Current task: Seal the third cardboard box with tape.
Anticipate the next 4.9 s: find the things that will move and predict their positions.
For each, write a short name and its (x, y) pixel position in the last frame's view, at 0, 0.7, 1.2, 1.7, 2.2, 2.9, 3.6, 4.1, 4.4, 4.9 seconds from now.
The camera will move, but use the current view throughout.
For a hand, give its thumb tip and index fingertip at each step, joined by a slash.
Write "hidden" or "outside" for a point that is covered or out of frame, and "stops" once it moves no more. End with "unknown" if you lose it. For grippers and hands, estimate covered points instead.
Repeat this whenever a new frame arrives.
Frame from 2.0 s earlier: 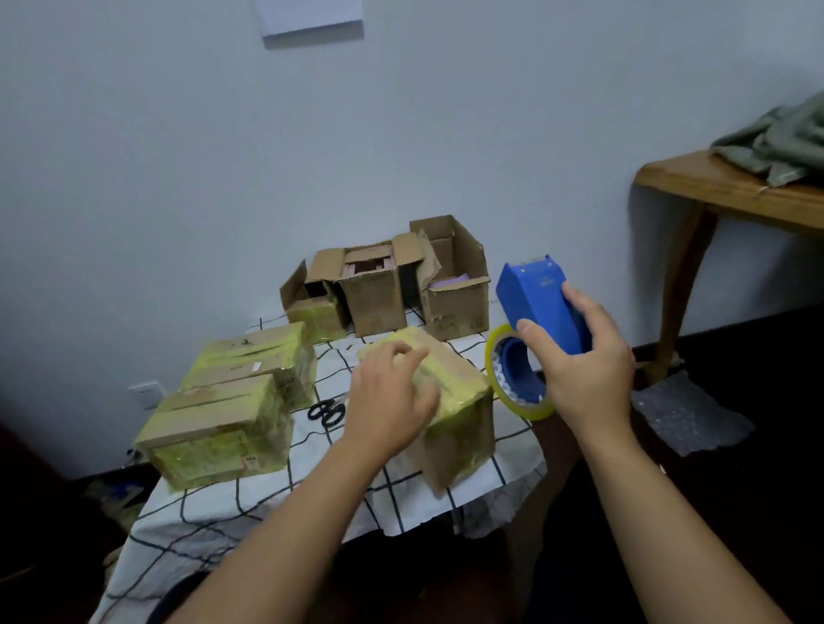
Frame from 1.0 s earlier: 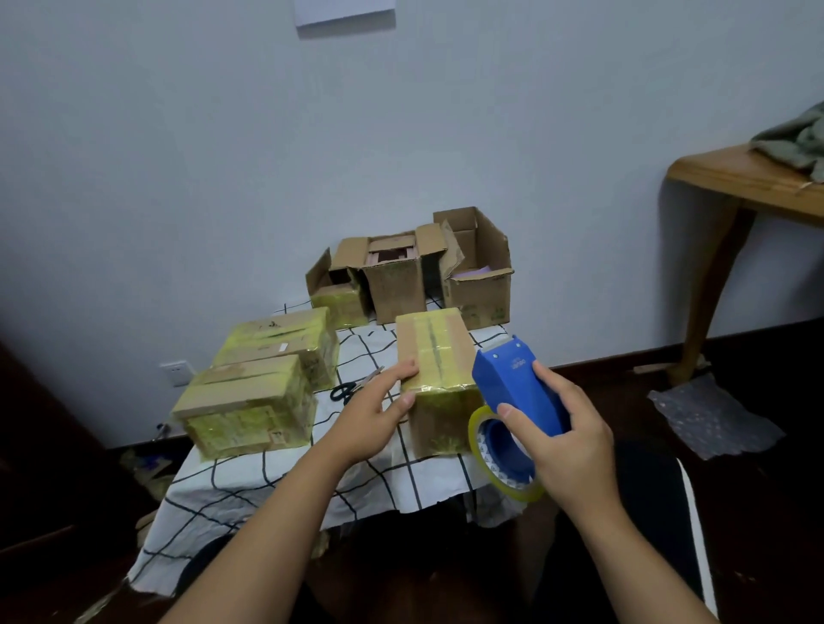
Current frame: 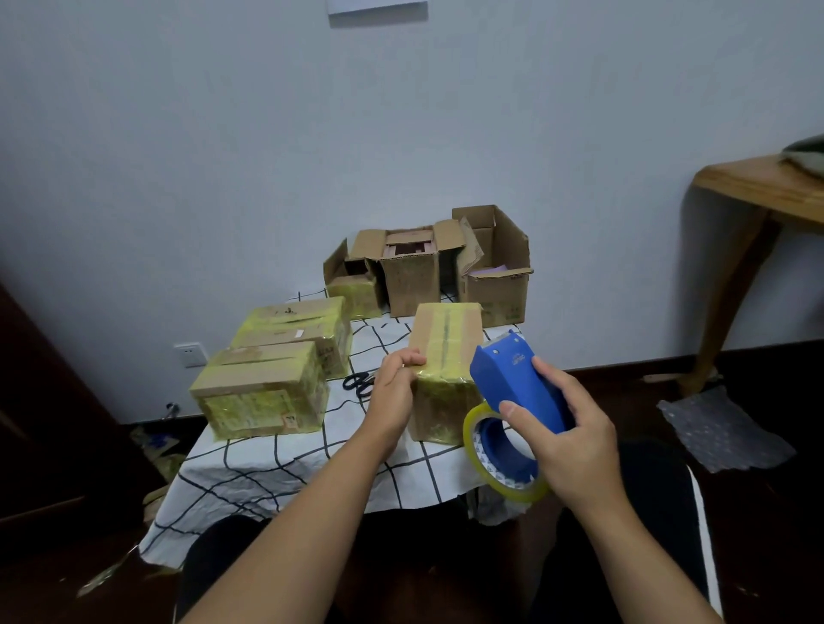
blue tape dispenser with yellow tape roll: (515, 408) (515, 401) (500, 411) (506, 401) (539, 399) (554, 378) (548, 371) (545, 376) (544, 376) (541, 371)
left hand: (411, 371)/(428, 360) (409, 363)/(424, 372) (440, 381)/(444, 394) (421, 364)/(412, 388) (406, 369)/(396, 394) (415, 369)/(418, 389) (412, 372)/(415, 385) (410, 375)/(417, 384) (413, 369)/(419, 392) (410, 372)/(413, 399)
right hand: (502, 411)/(531, 362) (512, 404)/(531, 352) (500, 426)/(503, 363) (502, 419)/(485, 357) (522, 411)/(508, 361) (536, 387)/(511, 341) (526, 382)/(498, 341) stops

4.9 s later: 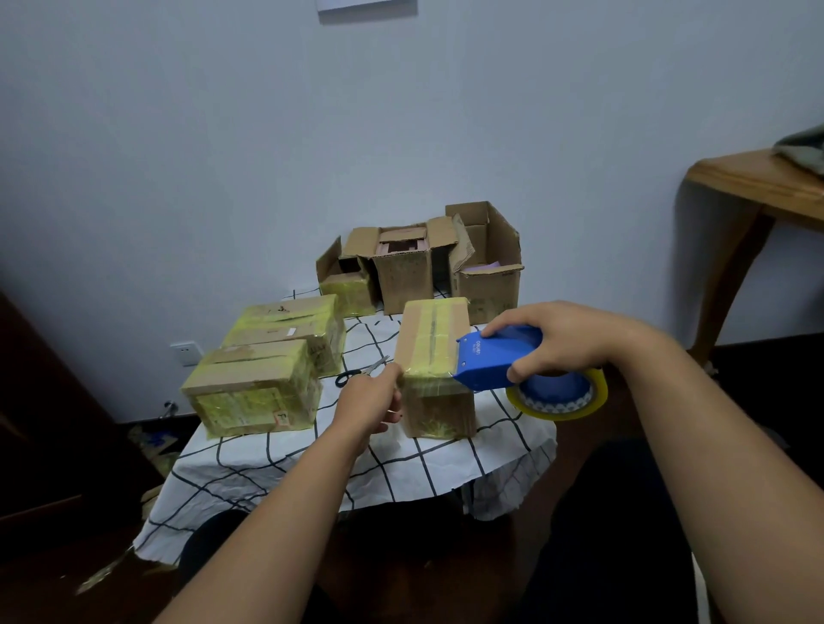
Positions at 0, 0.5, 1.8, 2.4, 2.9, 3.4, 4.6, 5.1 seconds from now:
blue tape dispenser with yellow tape roll: (525, 367) (526, 374) (535, 387) (547, 389) (552, 395) (559, 393) (512, 299) (470, 298)
left hand: (398, 369)/(401, 396) (399, 366)/(394, 406) (461, 386)/(463, 367) (453, 400)/(461, 368) (455, 404)/(464, 369) (453, 404)/(464, 370) (455, 413)/(458, 367) (428, 413)/(417, 368)
right hand: (505, 375)/(477, 336) (508, 383)/(485, 344) (526, 390)/(510, 348) (539, 393)/(519, 352) (544, 402)/(518, 358) (538, 400)/(511, 358) (504, 286)/(521, 245) (461, 284)/(481, 249)

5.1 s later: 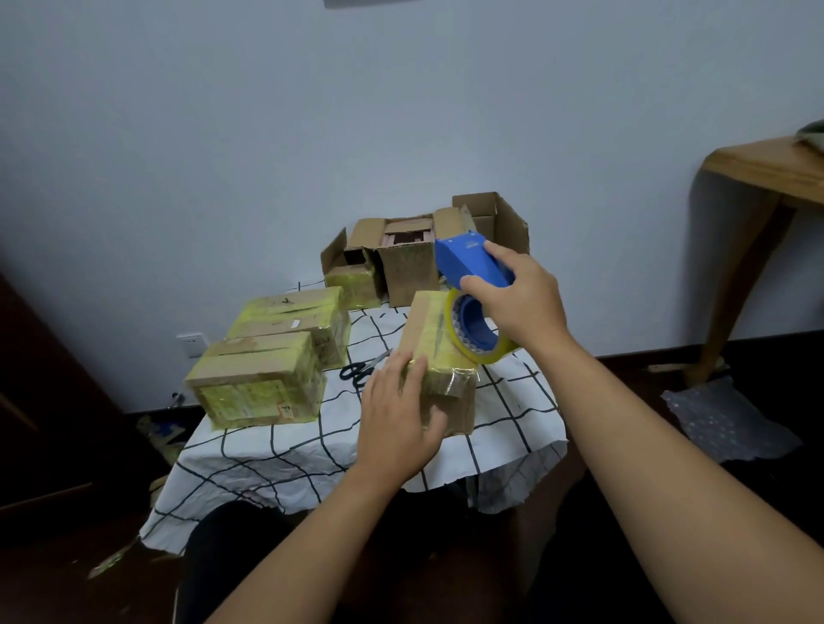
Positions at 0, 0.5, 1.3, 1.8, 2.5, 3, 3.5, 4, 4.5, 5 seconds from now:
blue tape dispenser with yellow tape roll: (476, 289) (461, 289) stops
left hand: (433, 407)/(422, 361) (407, 390)/(393, 342) (395, 374)/(395, 391) (395, 379)/(382, 377) (429, 397)/(398, 363) (423, 396)/(408, 391) (418, 373)/(405, 377) (426, 383)/(405, 376) (411, 372)/(398, 386) (431, 365)/(407, 339)
right hand: (467, 275)/(488, 239) (453, 279)/(471, 236) stops

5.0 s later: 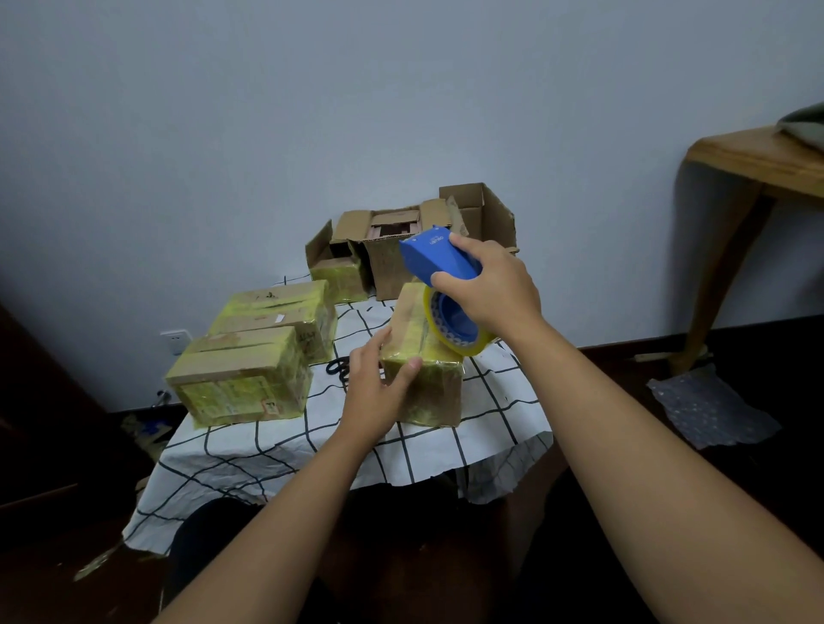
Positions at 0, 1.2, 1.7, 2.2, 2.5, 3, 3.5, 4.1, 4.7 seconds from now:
left hand: (416, 358)/(392, 332) (424, 370)/(400, 339) (430, 357)/(397, 340) (444, 366)/(397, 342) (451, 374)/(396, 343) (443, 375)/(383, 334) (411, 396)/(382, 357) (457, 361)/(439, 360) (462, 361)/(433, 364)

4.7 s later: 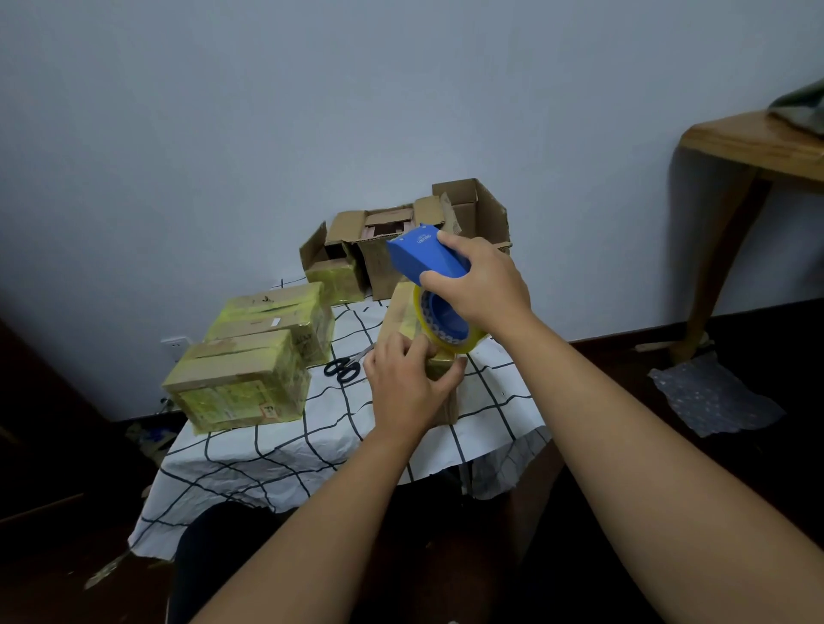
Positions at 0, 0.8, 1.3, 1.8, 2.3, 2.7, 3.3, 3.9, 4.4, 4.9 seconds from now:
left hand: (456, 358)/(427, 362) (460, 359)/(429, 359) (454, 370)/(427, 367) (447, 366)/(426, 364) (436, 360)/(430, 362) (444, 354)/(425, 364) (418, 362)/(409, 361) (397, 362)/(391, 353) (376, 361)/(374, 356) (369, 361)/(372, 357)

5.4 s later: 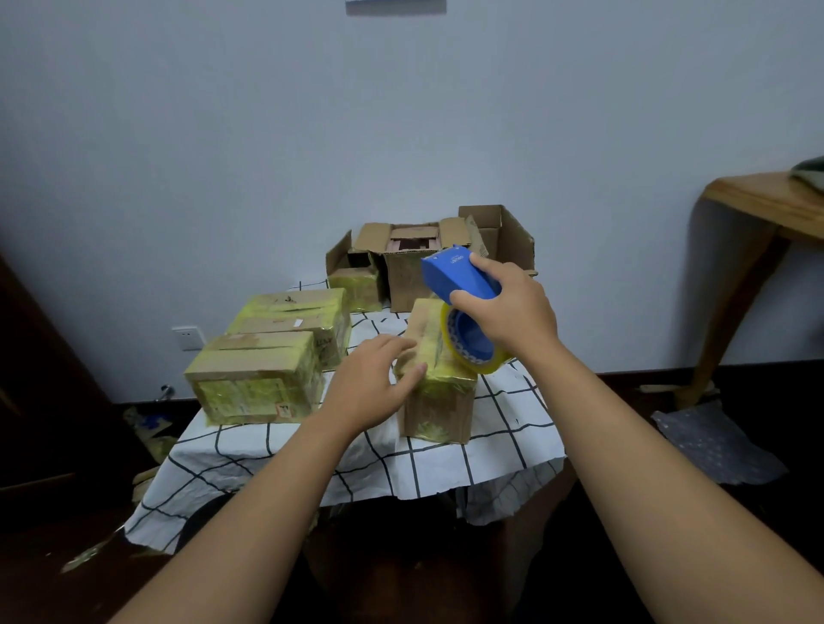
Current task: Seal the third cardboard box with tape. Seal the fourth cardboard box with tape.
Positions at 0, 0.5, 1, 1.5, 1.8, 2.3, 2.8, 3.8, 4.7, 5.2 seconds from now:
blue tape dispenser with yellow tape roll: (466, 302) (483, 281) (484, 266) (489, 270) (479, 267) (480, 269) (482, 272) (369, 206) (343, 235) (364, 233)
narrow cardboard box with yellow tape: (439, 369) (439, 369) (439, 369) (439, 369) (439, 369) (439, 369) (440, 362) (279, 214) (293, 255) (293, 256)
left hand: (422, 363)/(414, 343) (442, 342)/(434, 350) (438, 293)/(436, 306) (439, 294)/(435, 303) (443, 297)/(441, 301) (438, 296)/(423, 294) (461, 400)/(458, 341) (286, 221)/(283, 189) (299, 264)/(304, 241) (328, 260)/(328, 235)
right hand: (457, 290)/(474, 249) (473, 264)/(493, 230) (475, 252)/(495, 222) (481, 257)/(502, 229) (472, 256)/(489, 226) (473, 255)/(492, 225) (472, 263)/(491, 229) (356, 195)/(376, 163) (333, 228)/(348, 204) (354, 225)/(371, 202)

